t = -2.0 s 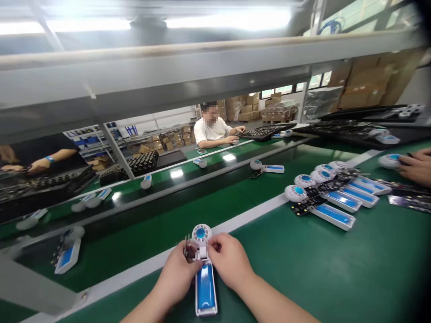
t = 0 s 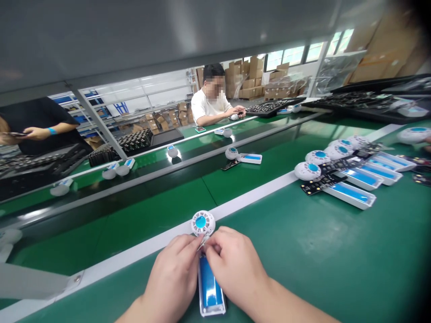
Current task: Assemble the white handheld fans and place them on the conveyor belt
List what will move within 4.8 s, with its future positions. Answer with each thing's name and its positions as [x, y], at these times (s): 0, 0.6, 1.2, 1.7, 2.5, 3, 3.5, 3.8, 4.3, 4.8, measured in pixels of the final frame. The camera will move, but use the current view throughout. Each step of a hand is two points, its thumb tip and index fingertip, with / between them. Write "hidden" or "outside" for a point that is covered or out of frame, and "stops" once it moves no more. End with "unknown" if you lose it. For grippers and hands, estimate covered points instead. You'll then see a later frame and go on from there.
white handheld fan with blue battery: [209, 263] [206, 258] [93, 221] stops
white handheld fan with blue battery: [243, 157] [243, 157] [225, 161] [214, 167] [208, 259] [203, 254] [202, 251] [205, 257] stops
left hand: [198, 250]/[211, 238] [188, 232]/[195, 229] [215, 171]/[211, 167] [206, 165]/[202, 164] [200, 243]/[199, 236] [197, 245]/[201, 243] [200, 241]/[204, 231] [200, 244]/[209, 237] [201, 243]/[212, 237] [201, 244]/[213, 240]
right hand: [212, 245]/[211, 258] [209, 239]/[202, 240] [211, 230]/[205, 226] [219, 212]/[211, 220] [216, 228]/[211, 234] [212, 233]/[212, 235] [211, 239]/[205, 243] [212, 243]/[211, 252] [212, 242]/[209, 249] [211, 242]/[207, 248]

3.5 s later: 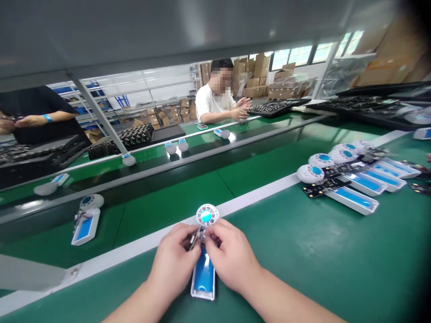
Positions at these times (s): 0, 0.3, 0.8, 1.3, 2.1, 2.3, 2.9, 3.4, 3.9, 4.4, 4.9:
white handheld fan with blue battery: [205, 251] [208, 258] [209, 257] [206, 259] [208, 258] [208, 259] [171, 202] [132, 210] stops
white handheld fan with blue battery: hidden hidden [261, 160] [261, 160] [261, 160] [261, 160] [261, 160] [253, 160] [204, 262] [205, 259] [197, 261]
left hand: [200, 240]/[204, 230] [199, 242]/[209, 236] [200, 241]/[212, 236] [200, 243]/[213, 239] [202, 246]/[214, 248] [199, 248]/[209, 257] [179, 177]/[176, 169] [243, 163]/[239, 157] [210, 208]/[206, 211] [194, 275]/[195, 225] [192, 251]/[202, 244]
right hand: [211, 238]/[205, 242] [212, 242]/[210, 251] [212, 241]/[209, 248] [211, 241]/[206, 247] [209, 245]/[212, 249] [209, 246]/[212, 254] [218, 227]/[202, 219] [227, 219]/[216, 208] [214, 227]/[208, 232] [211, 240]/[206, 246] [206, 249]/[205, 256]

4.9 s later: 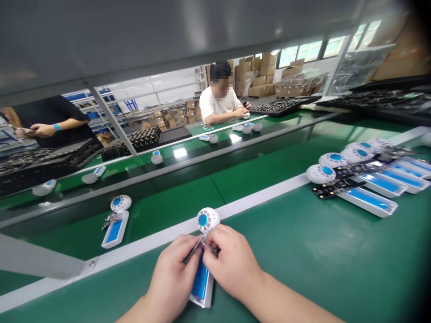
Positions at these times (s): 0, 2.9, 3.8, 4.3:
white handheld fan with blue battery: hidden hidden [226, 235] [223, 243]
right hand: [213, 247]/[212, 253] [335, 155]/[327, 147] [231, 215]/[229, 220] [226, 223]/[223, 226]

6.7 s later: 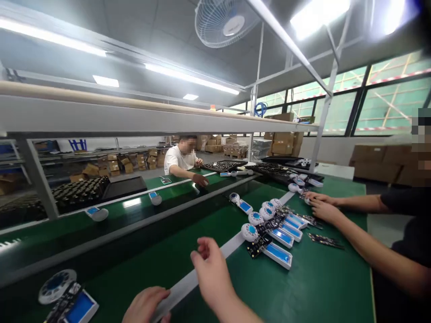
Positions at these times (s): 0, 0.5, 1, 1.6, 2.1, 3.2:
white handheld fan with blue battery: [240, 203] [219, 225] [195, 251] outside outside [192, 313]

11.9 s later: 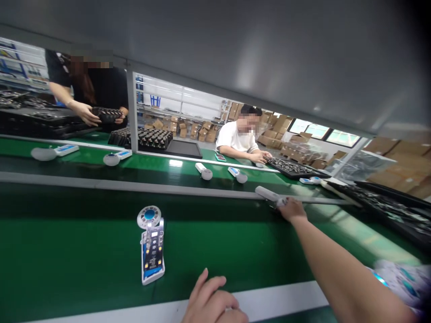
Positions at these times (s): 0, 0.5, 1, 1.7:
white handheld fan with blue battery: [273, 197] [290, 313] outside outside
left hand: outside/[247, 321] outside/[243, 301] unknown
right hand: [279, 200]/[283, 197] [285, 256]/[288, 252] outside outside

